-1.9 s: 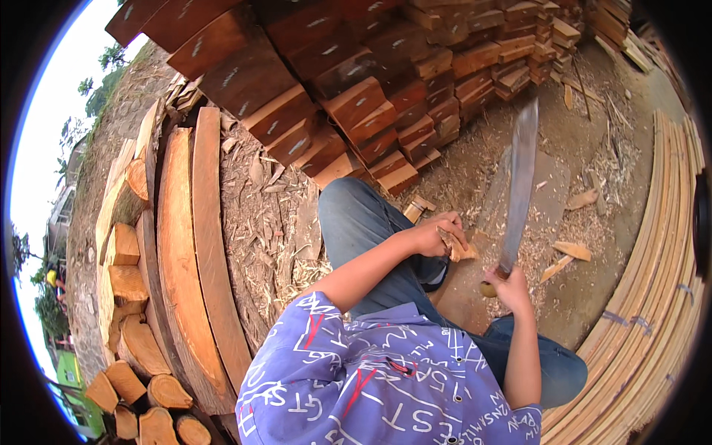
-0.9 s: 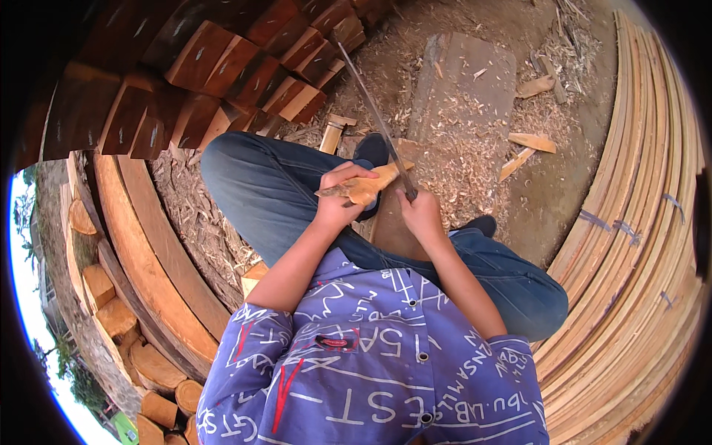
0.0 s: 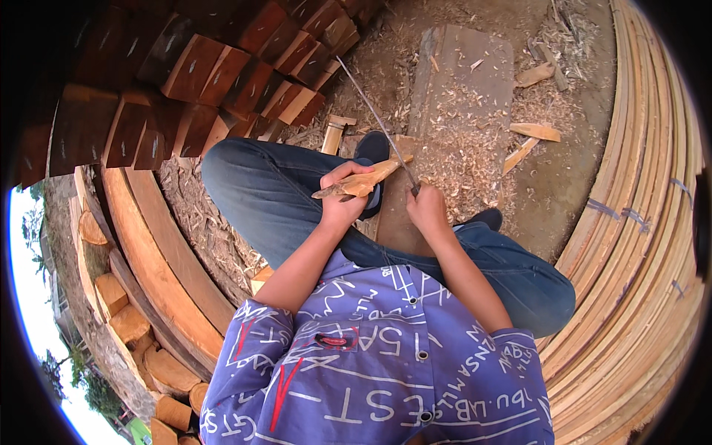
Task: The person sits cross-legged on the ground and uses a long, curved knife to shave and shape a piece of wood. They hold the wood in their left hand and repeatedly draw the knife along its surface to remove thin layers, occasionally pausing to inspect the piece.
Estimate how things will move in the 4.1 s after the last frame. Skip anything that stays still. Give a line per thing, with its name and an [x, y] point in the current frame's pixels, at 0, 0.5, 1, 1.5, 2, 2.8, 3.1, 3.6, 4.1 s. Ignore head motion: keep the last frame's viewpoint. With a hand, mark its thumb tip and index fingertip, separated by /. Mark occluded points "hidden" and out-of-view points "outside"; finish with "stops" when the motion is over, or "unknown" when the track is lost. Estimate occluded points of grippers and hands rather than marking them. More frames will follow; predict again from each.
long machete knife: [382, 126] [390, 124] [386, 121] [362, 117] [357, 109] [361, 132] [383, 131] [383, 126] [387, 123]
tapered piece of wood: [363, 181] [370, 190] [380, 193] [374, 185] [382, 185] [378, 181] [385, 180] [391, 183] [384, 179]
left hand: [370, 182]/[369, 173] [378, 191]/[374, 181] [382, 199]/[377, 185] [379, 192]/[370, 181] [380, 189]/[375, 176] [382, 192]/[373, 183] [386, 196]/[377, 181] [391, 204]/[382, 187] [390, 191]/[379, 184]
right hand: [408, 189]/[417, 194] [409, 186]/[418, 194] [407, 183]/[415, 191] [403, 181]/[408, 189] [407, 181]/[412, 186] [424, 181]/[432, 184] [436, 175]/[444, 179] [436, 173]/[444, 175] [439, 171]/[447, 173]

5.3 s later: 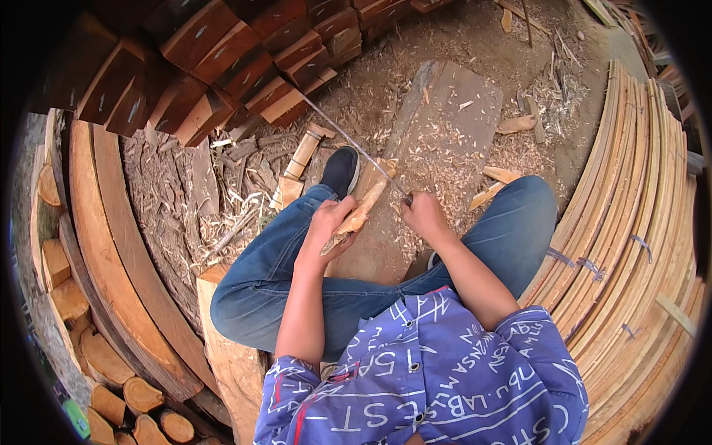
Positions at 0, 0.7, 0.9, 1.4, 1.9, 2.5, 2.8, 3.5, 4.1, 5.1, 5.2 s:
long machete knife: [357, 148] [359, 151] [356, 152] [351, 156] [338, 152] [323, 170] [331, 166] [330, 167] [353, 156] [307, 163] [301, 162]
tapered piece of wood: [360, 210] [353, 215] [353, 216] [351, 222] [342, 222] [355, 226] [357, 230] [366, 225] [369, 221] [347, 215] [349, 219]
left hand: [362, 221]/[356, 211] [355, 223]/[348, 216] [355, 225]/[349, 218] [354, 227]/[346, 221] [349, 226]/[341, 220] [354, 235]/[351, 216] [352, 237]/[353, 218] [359, 241]/[357, 218] [364, 244]/[360, 215] [355, 219]/[345, 219] [358, 219]/[347, 221]
right hand: [404, 204]/[411, 205] [406, 200]/[413, 200] [406, 202]/[414, 202] [403, 202]/[409, 202] [387, 211]/[394, 214] [388, 216]/[399, 220] [390, 229]/[406, 235] [392, 232]/[404, 237] [407, 219]/[415, 222] [375, 217]/[386, 220] [377, 219]/[386, 221]

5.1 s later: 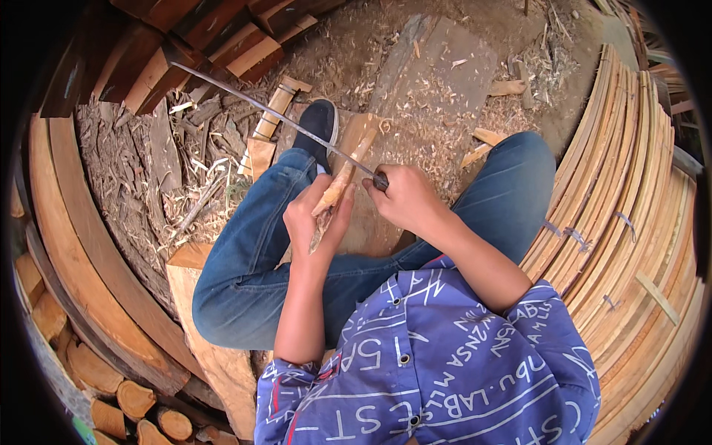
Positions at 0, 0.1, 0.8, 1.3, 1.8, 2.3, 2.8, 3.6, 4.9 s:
long machete knife: [287, 121] [279, 121] [295, 119] [295, 122] [355, 102] [296, 131] [285, 130] [344, 105] hidden
tapered piece of wood: [339, 184] [343, 189] [339, 184] [340, 187] [351, 194] [345, 195] [348, 190] [327, 183] hidden
left hand: [350, 189]/[337, 189] [353, 189]/[340, 191] [349, 188]/[339, 186] [351, 192]/[341, 189] [359, 194]/[349, 192] [354, 198]/[345, 196] [357, 194]/[350, 189] [346, 185]/[337, 171] [384, 118]/[375, 124]
right hand: [372, 184]/[383, 187] [373, 187]/[383, 189] [374, 180]/[385, 185] [378, 182]/[386, 182] [406, 170]/[415, 173] [377, 184]/[386, 186] [381, 195]/[386, 195] [375, 183]/[386, 189] [383, 152]/[387, 153]

